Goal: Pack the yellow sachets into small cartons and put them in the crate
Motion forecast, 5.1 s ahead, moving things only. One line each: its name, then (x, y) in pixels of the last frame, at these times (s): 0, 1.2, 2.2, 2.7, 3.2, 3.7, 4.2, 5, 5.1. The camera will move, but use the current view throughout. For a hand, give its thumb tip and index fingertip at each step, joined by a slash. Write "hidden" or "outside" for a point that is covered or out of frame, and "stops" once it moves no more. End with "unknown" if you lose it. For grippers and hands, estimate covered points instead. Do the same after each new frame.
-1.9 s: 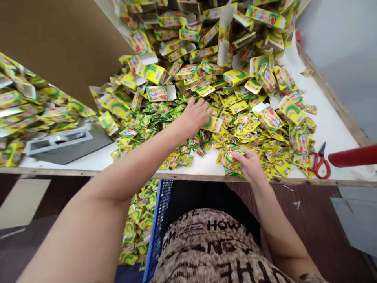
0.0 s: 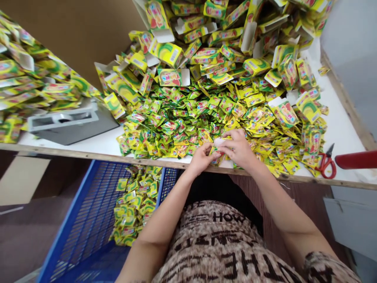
small yellow carton: (216, 149) (212, 156) (211, 156) (142, 212) hidden hidden hidden hidden hidden
bunch of yellow sachets: hidden hidden hidden (243, 120) (232, 110) (229, 141) (232, 146) (227, 139) (225, 141)
left hand: (223, 155)/(219, 150) (214, 146)/(213, 145) (211, 153)/(213, 146) (148, 205)/(146, 207) (140, 171)/(137, 164) (221, 141)/(223, 138) (226, 115)/(229, 108) (216, 150)/(214, 136) (214, 150)/(213, 135)
right hand: (219, 148)/(219, 149) (215, 147)/(214, 145) (221, 147)/(217, 147) (240, 119)/(238, 117) (225, 112)/(231, 107) (229, 142)/(235, 142) (228, 150)/(229, 151) (227, 141)/(226, 137) (223, 143)/(222, 139)

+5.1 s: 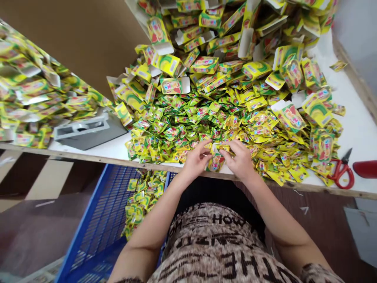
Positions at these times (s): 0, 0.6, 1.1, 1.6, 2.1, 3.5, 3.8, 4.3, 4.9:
small yellow carton: (216, 160) (212, 162) (212, 161) (211, 161) (211, 160) (144, 219) hidden hidden hidden
bunch of yellow-green sachets: hidden hidden hidden hidden hidden (217, 139) (201, 160) (209, 158) (218, 157)
left hand: (212, 156)/(211, 141) (213, 162)/(211, 156) (207, 160)/(209, 157) (209, 161)/(208, 156) (210, 152)/(211, 148) (152, 208)/(147, 209) (193, 164)/(194, 159) (214, 164)/(210, 159) (203, 146)/(201, 149)
right hand: (221, 149)/(219, 145) (216, 155)/(213, 152) (217, 158)/(215, 154) (212, 158)/(211, 155) (212, 153)/(212, 150) (213, 142)/(214, 141) (197, 164)/(203, 158) (212, 161)/(213, 162) (215, 159)/(219, 162)

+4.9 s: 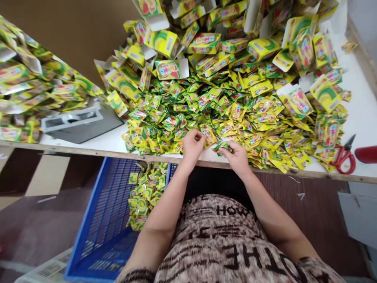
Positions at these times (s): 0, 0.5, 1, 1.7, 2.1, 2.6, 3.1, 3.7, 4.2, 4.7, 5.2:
small yellow carton: (296, 101) (296, 101) (296, 101) (235, 122) (218, 154) (217, 148) (220, 150) (219, 153) stops
bunch of yellow-green sachets: (221, 146) (221, 143) (241, 140) (243, 149) (224, 142) hidden hidden hidden hidden hidden hidden
left hand: (206, 135)/(203, 138) (216, 145)/(213, 149) (237, 140)/(233, 135) (238, 117)/(230, 116) (215, 149)/(217, 148) (222, 156)/(217, 141) (224, 155)/(222, 149) (215, 149)/(221, 146) (216, 146)/(217, 139) (218, 148)/(219, 143) (215, 153)/(214, 145)
right hand: (219, 148)/(223, 151) (222, 141)/(224, 142) (240, 142)/(241, 140) (242, 150)/(242, 146) (224, 140)/(221, 136) (227, 148)/(220, 147) (220, 154)/(216, 151) (226, 151)/(225, 146) (223, 143)/(220, 141) (222, 146)/(221, 142) (228, 138)/(228, 137)

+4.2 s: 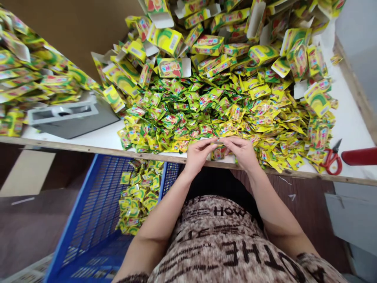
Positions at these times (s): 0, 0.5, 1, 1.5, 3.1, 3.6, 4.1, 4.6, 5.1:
small yellow carton: (219, 151) (217, 152) (217, 151) (143, 208) hidden hidden hidden hidden hidden
small yellow carton: hidden hidden hidden hidden (231, 144) (223, 143) (214, 146) (222, 147) (217, 146)
small yellow carton: (320, 137) (320, 137) (320, 137) (320, 137) (320, 137) (341, 131) (209, 133) stops
bunch of yellow sachets: hidden hidden hidden (210, 122) (341, 148) (342, 147) (238, 127) (231, 131) hidden
left hand: (216, 145)/(217, 139) (218, 148)/(219, 143) (215, 153)/(214, 145) (151, 199)/(144, 199) (239, 149)/(236, 148) (225, 148)/(223, 146) (216, 149)/(211, 136) (224, 144)/(222, 147) (222, 150)/(220, 148)
right hand: (223, 143)/(220, 140) (222, 146)/(221, 142) (228, 138)/(227, 137) (209, 132)/(209, 123) (327, 144)/(323, 143) (319, 142)/(324, 137) (231, 133)/(237, 136) (231, 135)/(231, 131) (220, 145)/(219, 141)

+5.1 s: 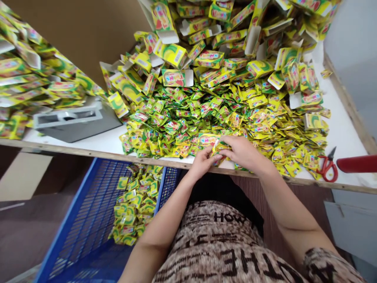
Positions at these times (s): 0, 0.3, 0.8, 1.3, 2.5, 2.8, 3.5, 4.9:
small yellow carton: (217, 153) (215, 153) (215, 155) (210, 156) (209, 153) (209, 154) (209, 157) hidden
small yellow carton: (208, 141) (208, 141) (208, 141) (208, 141) (208, 141) (208, 141) (208, 141) (212, 134)
left hand: (223, 156)/(221, 155) (221, 156)/(220, 156) (219, 158)/(218, 151) (211, 154)/(212, 147) (207, 144)/(211, 140) (210, 145)/(211, 139) (212, 155)/(214, 147) (212, 137)/(211, 133)
right hand: (221, 151)/(219, 148) (220, 151)/(218, 151) (216, 159)/(215, 157) (215, 154)/(215, 149) (216, 144)/(210, 143) (213, 146)/(213, 143) (214, 153)/(212, 152) (232, 119)/(237, 114)

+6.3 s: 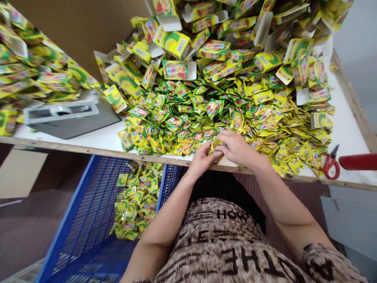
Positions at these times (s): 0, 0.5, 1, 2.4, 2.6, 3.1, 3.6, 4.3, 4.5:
bunch of yellow sachets: hidden hidden hidden hidden hidden hidden (246, 118) (236, 126) (235, 126)
left hand: (223, 153)/(221, 150) (224, 155)/(222, 148) (222, 157)/(221, 149) (217, 148)/(218, 145) (216, 149)/(219, 145) (213, 154)/(215, 147) (156, 199)/(153, 196) (224, 145)/(223, 143) (228, 132)/(225, 125)
right hand: (220, 146)/(216, 144) (219, 150)/(218, 148) (215, 156)/(214, 155) (218, 146)/(218, 145) (218, 146)/(218, 146) (231, 137)/(228, 133) (243, 119)/(250, 119) (236, 125)/(239, 121) (238, 127)/(241, 122)

